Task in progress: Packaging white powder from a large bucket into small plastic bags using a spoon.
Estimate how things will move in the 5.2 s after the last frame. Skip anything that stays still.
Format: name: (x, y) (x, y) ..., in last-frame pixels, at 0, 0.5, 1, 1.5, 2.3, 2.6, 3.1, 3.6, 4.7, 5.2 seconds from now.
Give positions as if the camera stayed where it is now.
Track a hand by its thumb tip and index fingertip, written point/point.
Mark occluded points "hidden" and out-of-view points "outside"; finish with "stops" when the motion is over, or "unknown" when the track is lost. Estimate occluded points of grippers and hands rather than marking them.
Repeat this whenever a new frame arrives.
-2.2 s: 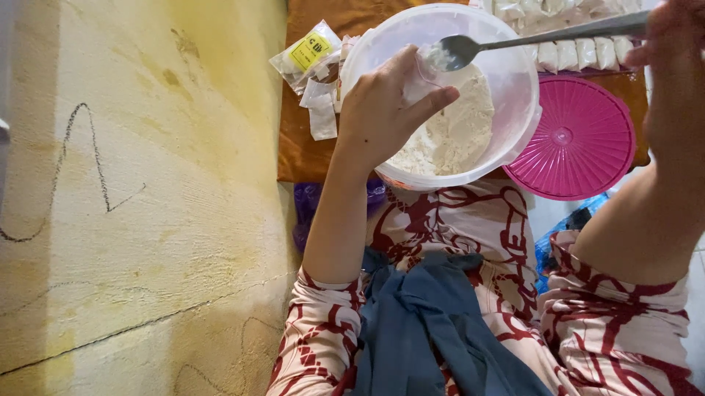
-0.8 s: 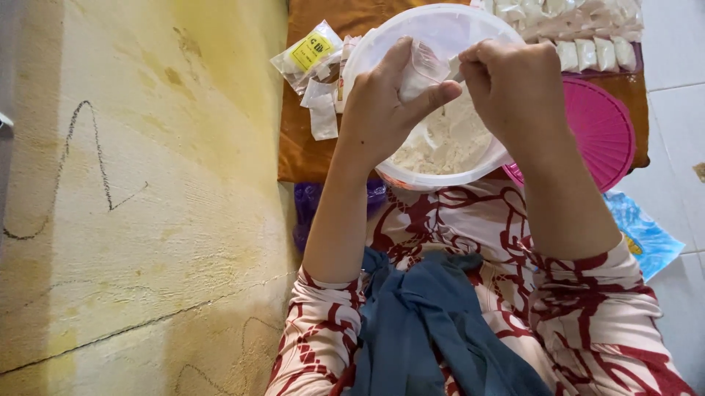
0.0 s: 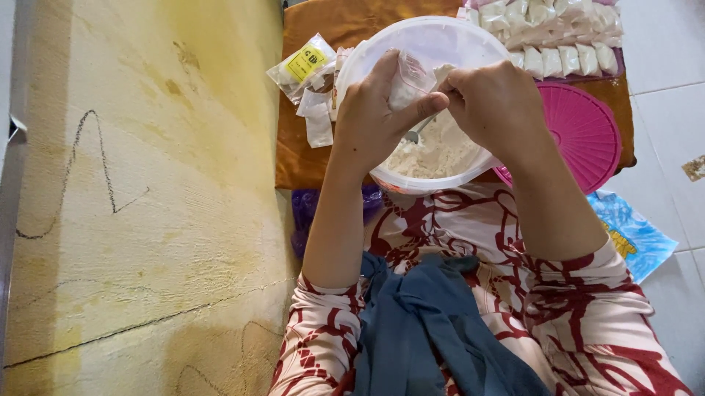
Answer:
long metal spoon: (425, 122) (423, 124) (417, 129) (445, 90) (512, 59) (525, 57) (544, 46) (554, 35) (500, 67) (425, 117)
right hand: (447, 97)/(448, 87) (445, 95)/(447, 86) (452, 85)/(449, 79) (458, 79)/(452, 69) (583, 25)/(582, 17) (626, 16)/(620, 16) (639, 19)/(633, 27) (678, 19)/(645, 20) (558, 47)/(564, 40) (449, 82)/(449, 75)

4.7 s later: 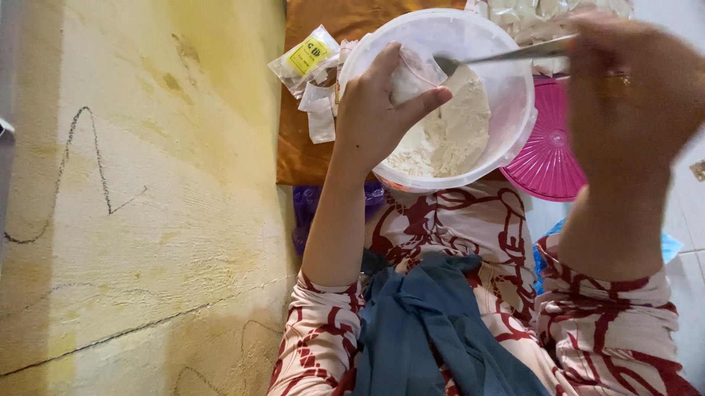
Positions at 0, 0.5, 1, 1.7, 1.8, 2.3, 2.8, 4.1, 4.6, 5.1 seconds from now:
long metal spoon: (512, 56) (430, 109) (433, 125) (430, 122) (428, 124) (461, 79) (544, 37) (563, 34) (565, 35) (575, 31)
small clear zip bag: (415, 77) (413, 75) (410, 80) (409, 80) (408, 81) (402, 76) (403, 77) (409, 75) (416, 80) (424, 90)
left hand: (449, 97)/(395, 48) (448, 93)/(393, 47) (447, 95)/(393, 53) (445, 95)/(392, 55) (444, 95)/(392, 55) (443, 88)/(409, 78) (441, 88)/(407, 72) (444, 91)/(397, 50) (448, 97)/(396, 51) (455, 110)/(408, 59)
right hand: (575, 36)/(583, 28) (456, 72)/(456, 65) (444, 91)/(455, 89) (447, 102)/(455, 102) (447, 101)/(455, 101) (492, 59)/(490, 41) outside outside outside (697, 10)/(662, 10)

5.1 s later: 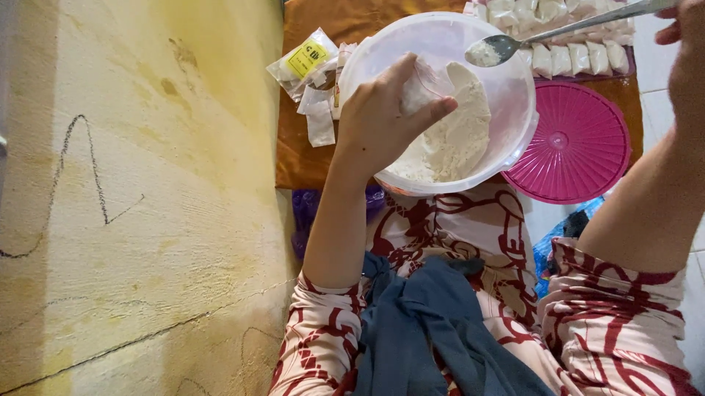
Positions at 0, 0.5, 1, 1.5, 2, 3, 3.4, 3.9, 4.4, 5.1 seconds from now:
long metal spoon: (573, 27) (561, 45) (517, 79) (452, 92) (427, 119) (466, 70) (524, 48) (559, 36) (554, 30) (517, 61)
small clear zip bag: (423, 87) (428, 93) (417, 87) (403, 77) (407, 78) (409, 77) (407, 78) (414, 83) (424, 88) (415, 78)
left hand: (455, 106)/(407, 56) (459, 114)/(416, 63) (453, 103)/(413, 65) (428, 89)/(422, 53) (445, 95)/(410, 74) (447, 95)/(414, 77) (444, 94)/(407, 81) (449, 102)/(403, 54) (457, 110)/(412, 59) (444, 90)/(417, 69)
right hand: (694, 6)/(659, 6) (699, 30)/(669, 13) (628, 112)/(628, 107) (476, 68)/(472, 63) (431, 91)/(455, 97) (502, 53)/(502, 36) (612, 10)/outside (684, 6)/(650, 2) (697, 8)/(658, 2) (667, 122)/(624, 81)

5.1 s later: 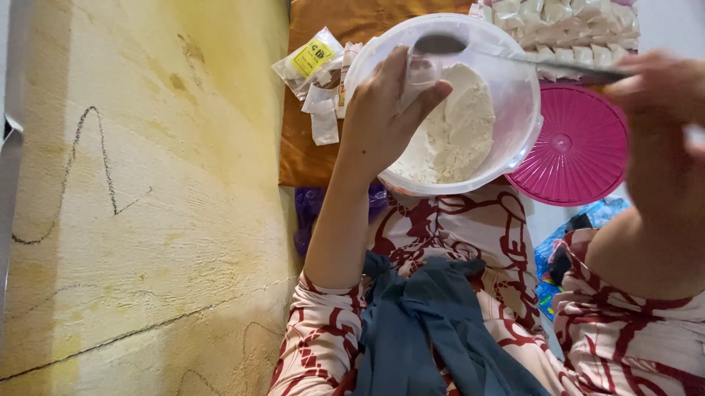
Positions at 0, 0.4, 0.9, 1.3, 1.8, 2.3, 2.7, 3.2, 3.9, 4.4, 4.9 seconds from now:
long metal spoon: (523, 62) (463, 92) (424, 130) (426, 130) (424, 113) (504, 54) (559, 38) (559, 34) (505, 84) (532, 51) (434, 111)
small clear zip bag: (420, 78) (403, 67) (403, 69) (401, 71) (405, 70) (405, 73) (412, 76) (423, 85) (418, 82) (402, 68) (405, 70)
left hand: (449, 90)/(422, 69) (430, 75)/(416, 47) (437, 79)/(414, 64) (438, 85)/(411, 53) (442, 86)/(413, 52) (443, 88)/(414, 59) (449, 93)/(419, 64) (456, 110)/(419, 58) (453, 103)/(410, 55) (432, 74)/(412, 52) (443, 83)/(413, 61)
right hand: (677, 125)/(633, 83) (493, 58)/(489, 52) (444, 112)/(439, 112) (446, 127)/(436, 117) (442, 95)/(443, 90) (559, 26)/(558, 9) (668, 6)/(654, 6) (689, 17)/(645, 10) (566, 93)/(575, 94) (606, 41)/(615, 27) (440, 78)/(457, 83)

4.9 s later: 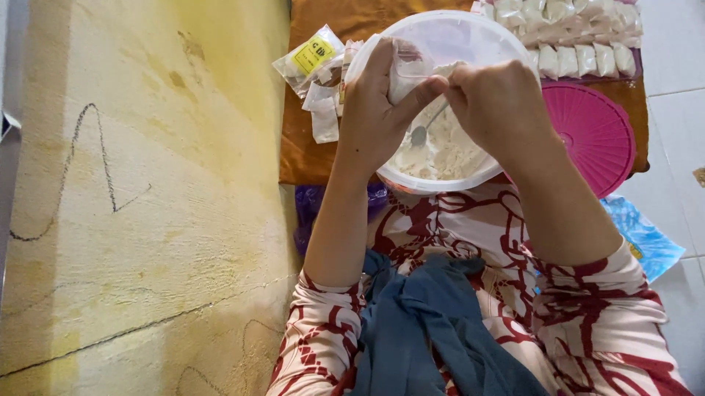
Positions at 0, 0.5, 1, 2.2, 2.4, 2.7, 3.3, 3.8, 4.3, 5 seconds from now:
long metal spoon: (437, 113) (447, 108) (452, 89) (542, 29) (562, 27) (538, 59) (575, 43) (455, 85) (445, 104) (446, 95)
small clear zip bag: (409, 73) (408, 74) (409, 74) (418, 79) (424, 82) (424, 83) (414, 77) (406, 72) stops
left hand: (446, 85)/(417, 64) (446, 87)/(415, 68) (447, 86)/(415, 68) (456, 98)/(418, 73) (458, 104)/(414, 57) (458, 106)/(417, 57) (450, 91)/(419, 64) (441, 87)/(409, 71) stops
right hand: (443, 81)/(460, 86) (463, 85)/(464, 81) (461, 80)/(463, 67) (645, 12)/(642, 6) (702, 32)/(658, 23) (647, 78)/(652, 37) (700, 111)/(676, 91) (468, 73)/(473, 59) (467, 79)/(469, 73) (465, 80)/(467, 76)

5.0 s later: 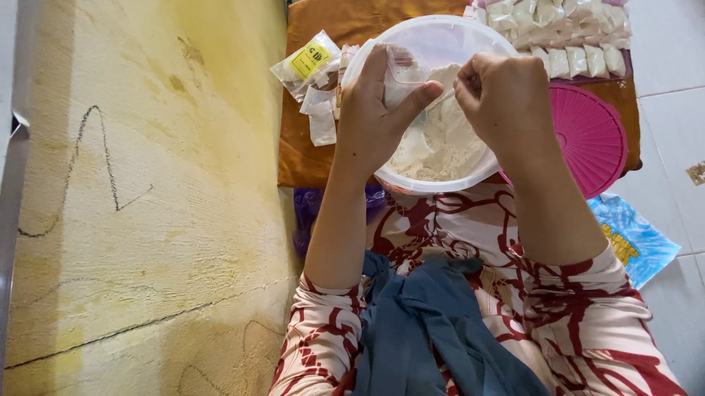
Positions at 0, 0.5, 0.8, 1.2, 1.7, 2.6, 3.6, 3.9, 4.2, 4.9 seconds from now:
long metal spoon: (443, 98) (448, 84) (447, 79) (449, 73) (526, 35) (499, 94) (447, 90) (451, 89) (455, 93) (455, 83)
small clear zip bag: (404, 78) (404, 78) (403, 79) (403, 80) (403, 78) (416, 88) (402, 79) stops
left hand: (440, 90)/(407, 74) (440, 89)/(409, 73) (439, 91)/(409, 70) (440, 94)/(407, 77) (440, 90)/(408, 69) (454, 111)/(413, 66) (441, 93)/(410, 63) stops
right hand: (461, 83)/(463, 79) (460, 80)/(464, 65) (457, 78)/(463, 64) (465, 70)/(470, 59) (594, 23)/(618, 20) (575, 98)/(581, 104) (453, 87)/(462, 76) (457, 87)/(464, 78) (457, 96)/(459, 85) (463, 86)/(464, 71)

